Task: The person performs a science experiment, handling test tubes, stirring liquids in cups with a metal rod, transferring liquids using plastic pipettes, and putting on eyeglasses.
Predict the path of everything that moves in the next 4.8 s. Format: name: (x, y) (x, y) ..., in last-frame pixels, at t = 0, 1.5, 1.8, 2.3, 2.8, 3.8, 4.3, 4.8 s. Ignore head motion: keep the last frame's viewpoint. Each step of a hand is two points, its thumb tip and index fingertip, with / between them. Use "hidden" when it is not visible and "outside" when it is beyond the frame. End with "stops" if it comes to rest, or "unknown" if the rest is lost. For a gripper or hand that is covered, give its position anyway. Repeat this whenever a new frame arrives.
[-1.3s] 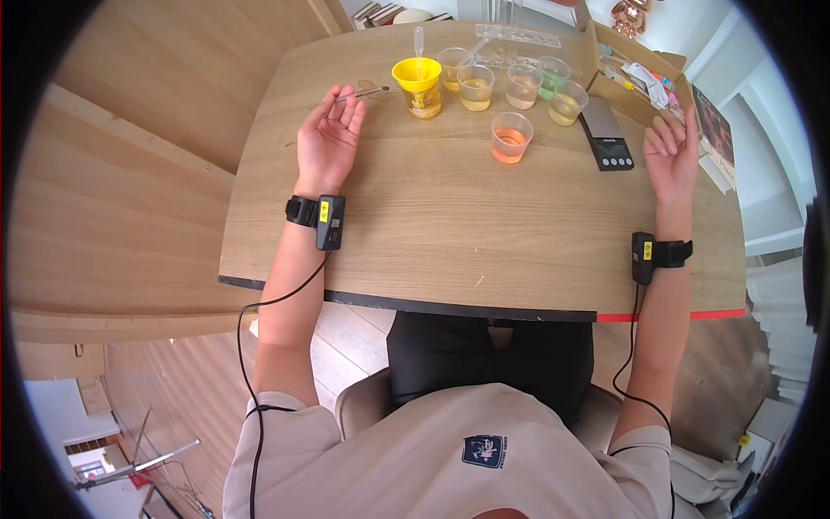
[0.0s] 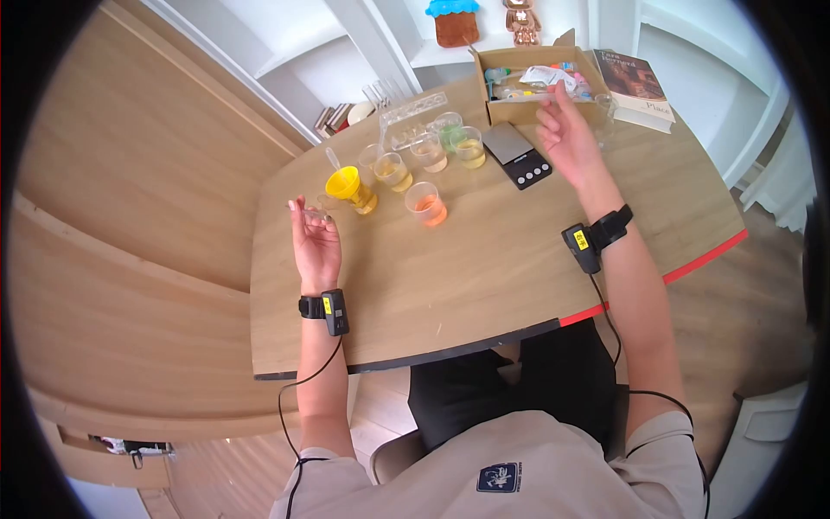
clear plastic pipette: (534, 97) (511, 100) (497, 132) (408, 119) (435, 118) (446, 165) (459, 179) (461, 179)
left hand: (291, 207)/(301, 197) (298, 209)/(308, 191) (298, 209)/(312, 187) (282, 215)/(303, 190) (272, 224)/(299, 205) (273, 227)/(298, 213) unknown
right hand: (561, 87)/(546, 90) (546, 92)/(523, 88) (512, 96)/(491, 95) (400, 91)/(399, 92) (431, 103)/(428, 98) (453, 164)/(441, 151) (461, 182)/(458, 164) (465, 178)/(457, 164)

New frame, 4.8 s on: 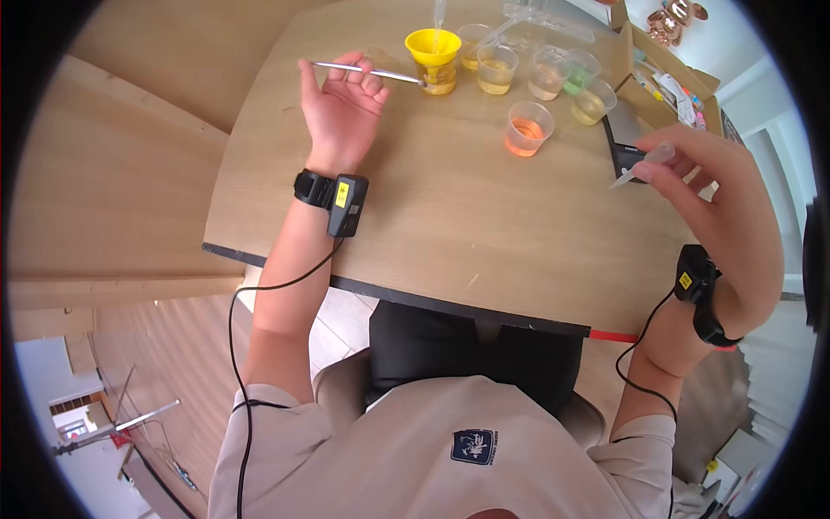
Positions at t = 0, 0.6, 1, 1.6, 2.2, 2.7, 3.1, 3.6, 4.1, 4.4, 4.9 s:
clear plastic pipette: (643, 166) (644, 169) (646, 168) (648, 117) (632, 385) (658, 246) (629, 102) (630, 127) (643, 142) (657, 83) (642, 40)
right hand: (650, 171)/(649, 148) (652, 174)/(650, 152) (651, 176)/(653, 153) (667, 153)/(651, 129) (605, 453)/(621, 476) (637, 289)/(649, 276) (642, 228)/(637, 167) (620, 276)/(632, 212) (615, 270)/(632, 218) (627, 223)/(637, 124) (622, 134)/(622, 41)

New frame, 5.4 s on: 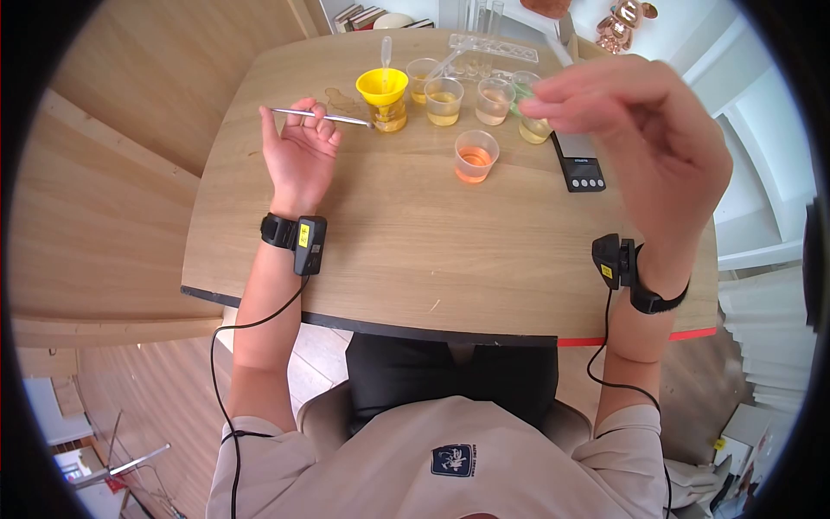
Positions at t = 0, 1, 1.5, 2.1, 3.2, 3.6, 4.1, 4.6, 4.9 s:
clear plastic pipette: (560, 52) (540, 52) (510, 54) (489, 41) (377, 121) (378, 133) (384, 135) stops
left hand: (262, 110)/(308, 101) (266, 108)/(308, 102) (262, 110)/(306, 102) (262, 110)/(306, 103) (285, 97)/(333, 109) (284, 97)/(338, 116) stops
right hand: (579, 112)/(566, 77) (650, 26)/(618, 15) (643, 30)/(587, 15) (645, 30)/(594, 20) (368, 105)/(371, 101) (369, 125)/(375, 117) (373, 134)/(387, 130) (370, 132)/(389, 129) (377, 132)/(400, 129)

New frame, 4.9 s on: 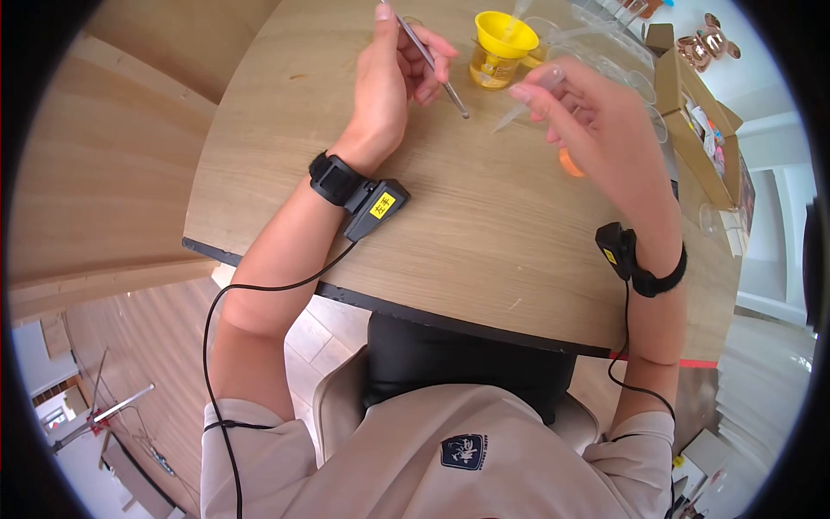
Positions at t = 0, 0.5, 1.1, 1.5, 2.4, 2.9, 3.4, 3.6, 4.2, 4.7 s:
clear plastic pipette: (530, 99) (542, 108) (547, 108) (552, 117) (555, 109) (531, 107) (528, 117) (530, 109) (529, 113) (536, 111)
right hand: (522, 97)/(540, 100) (549, 122)/(553, 110) (549, 112)/(556, 109) (556, 126)/(556, 111) (561, 116)/(567, 77) (536, 110)/(535, 103) (530, 123)/(530, 115) (534, 113)/(536, 107) (531, 119)/(532, 111) (536, 116)/(539, 109)

